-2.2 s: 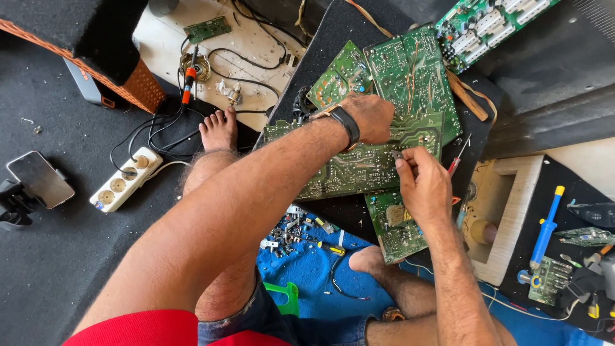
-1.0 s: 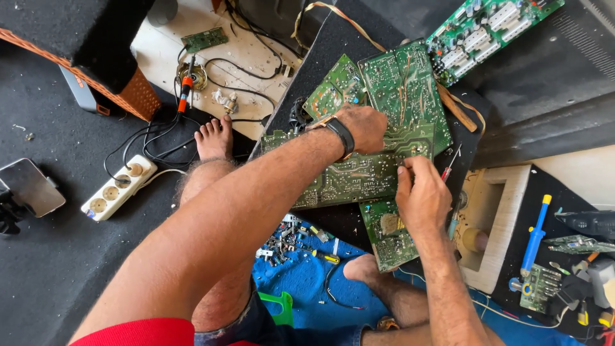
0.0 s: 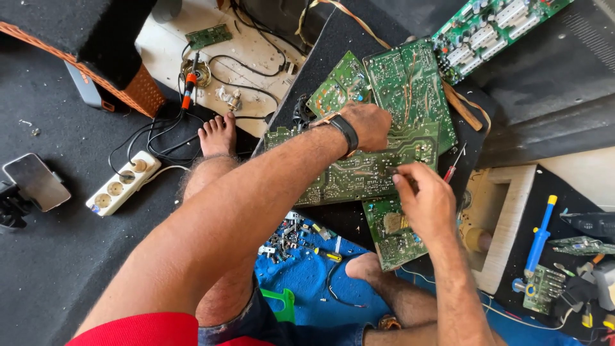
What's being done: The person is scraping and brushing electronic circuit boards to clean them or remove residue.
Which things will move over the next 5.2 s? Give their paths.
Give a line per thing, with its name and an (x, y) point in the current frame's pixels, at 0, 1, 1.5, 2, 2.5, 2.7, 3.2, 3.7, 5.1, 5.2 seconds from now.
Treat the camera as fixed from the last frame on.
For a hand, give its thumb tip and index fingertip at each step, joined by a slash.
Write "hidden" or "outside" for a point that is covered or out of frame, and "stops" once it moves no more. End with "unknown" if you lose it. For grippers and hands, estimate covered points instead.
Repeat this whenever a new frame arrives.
long olive-green circuit board: (353, 166) (352, 164) (355, 162) (356, 162) (358, 161) (357, 159) stops
thin metal scraper blade: (397, 172) (379, 157) (382, 154) (381, 153) (379, 173) (381, 177) (381, 161) (381, 163) (363, 166) (365, 163)
right hand: (398, 177)/(397, 173) (385, 163)/(384, 158) (389, 159)/(388, 154) (388, 157)/(387, 152) (383, 176)/(384, 173) (384, 181)/(385, 178) (388, 164)/(387, 160) (389, 165)/(387, 161) (368, 170)/(367, 165) (371, 167)/(370, 162)

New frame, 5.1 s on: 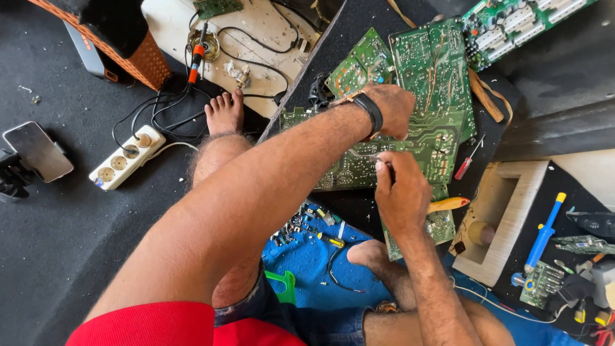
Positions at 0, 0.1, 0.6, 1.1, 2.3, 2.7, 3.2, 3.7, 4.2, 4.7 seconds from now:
long olive-green circuit board: (370, 149) (370, 149) (371, 147) (372, 145) (372, 144) (372, 145) (367, 147) (360, 151) stops
thin metal scraper blade: (377, 159) (379, 156) (368, 155) hidden hidden (354, 155) (376, 176) (401, 193) (426, 172) (397, 144)
left hand: (401, 133)/(390, 126) (400, 133)/(390, 126) (399, 133)/(391, 125) (400, 129)/(392, 124) (398, 128)/(390, 119) (400, 132)/(393, 121) (397, 131)/(391, 119) (380, 130)/(379, 118) (376, 135)/(384, 109) (383, 124)/(382, 118)
right hand: (381, 163)/(381, 158) (385, 161)/(384, 155) (371, 157)/(370, 153) (365, 155)/(365, 152) (364, 154)/(360, 154) (359, 162)/(358, 162) (377, 176)/(378, 173) (405, 177)/(401, 171) (426, 166)/(428, 160) (399, 150)/(400, 146)

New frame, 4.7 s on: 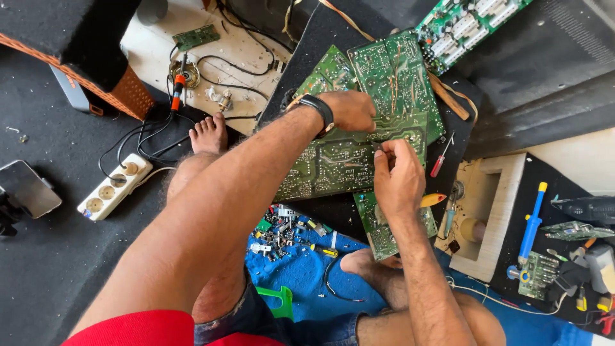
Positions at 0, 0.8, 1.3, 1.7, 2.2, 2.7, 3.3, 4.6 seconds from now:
long olive-green circuit board: (341, 158) (339, 161) (345, 158) (357, 159) (355, 151) (403, 119) (419, 100) (424, 127)
thin metal scraper blade: (379, 148) (421, 170) (488, 177) (484, 169) (440, 183) (455, 182) (439, 205) (468, 180)
left hand: (363, 130)/(363, 125) (375, 137)/(354, 130) (373, 148)/(374, 120) (385, 148)/(380, 142) (385, 128)/(366, 128) (414, 90)/(401, 97) (410, 52)/(412, 62) (397, 111)/(388, 112)
right hand: (382, 154)/(382, 150) (424, 179)/(427, 173) (489, 185)/(495, 178) (485, 177)/(491, 171) (444, 192)/(447, 184) (460, 190)/(464, 183) (447, 195)/(444, 191) (472, 189)/(472, 185)

